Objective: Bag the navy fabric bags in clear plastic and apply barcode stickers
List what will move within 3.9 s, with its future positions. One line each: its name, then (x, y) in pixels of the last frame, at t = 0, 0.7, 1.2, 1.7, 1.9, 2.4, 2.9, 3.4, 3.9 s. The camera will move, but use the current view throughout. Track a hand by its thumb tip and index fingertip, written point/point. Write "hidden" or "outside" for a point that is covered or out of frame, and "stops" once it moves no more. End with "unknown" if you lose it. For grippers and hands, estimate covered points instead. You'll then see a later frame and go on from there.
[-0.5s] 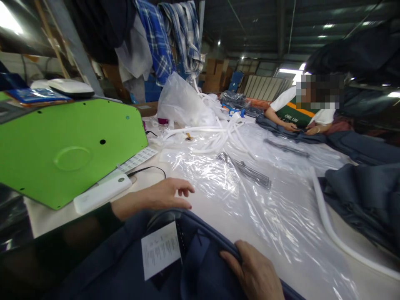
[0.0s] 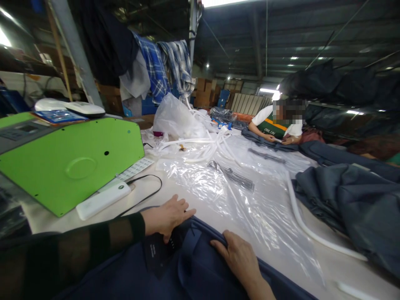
navy fabric bag with handles: (175, 267) (194, 271) (178, 261) (176, 261) (172, 265) (179, 272) (206, 279) (207, 297) outside
left hand: (164, 244)/(194, 213) (204, 214)/(203, 214) (159, 248)/(177, 228) unknown
right hand: (213, 241)/(223, 246) (211, 244)/(223, 246) (212, 244)/(223, 247) (212, 236)/(217, 245) (187, 240)/(202, 222) (179, 246)/(198, 223) (244, 261)/(247, 249) (277, 275)/(278, 281) outside

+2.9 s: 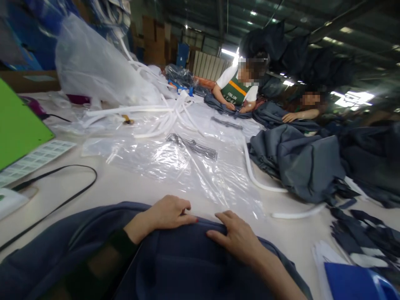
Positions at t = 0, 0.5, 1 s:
navy fabric bag with handles: (172, 262) (175, 277) outside
left hand: (195, 217)/(189, 212) (194, 232)/(183, 220) (192, 231)/(193, 207)
right hand: (209, 230)/(212, 217) (237, 231)/(237, 232) outside

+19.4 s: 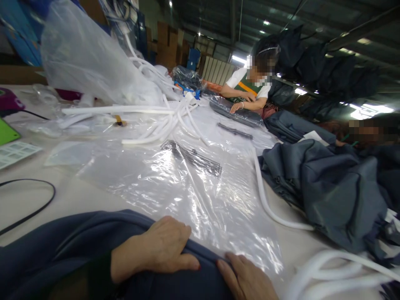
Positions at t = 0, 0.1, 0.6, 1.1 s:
navy fabric bag with handles: (119, 267) (121, 266) (176, 279) (123, 262)
left hand: (196, 264)/(184, 245) (195, 263)/(184, 245) (192, 256)/(182, 249) (185, 271)/(177, 259)
right hand: (220, 263)/(216, 252) (223, 263)/(222, 264) (218, 265)/(226, 274) (221, 262)/(220, 267)

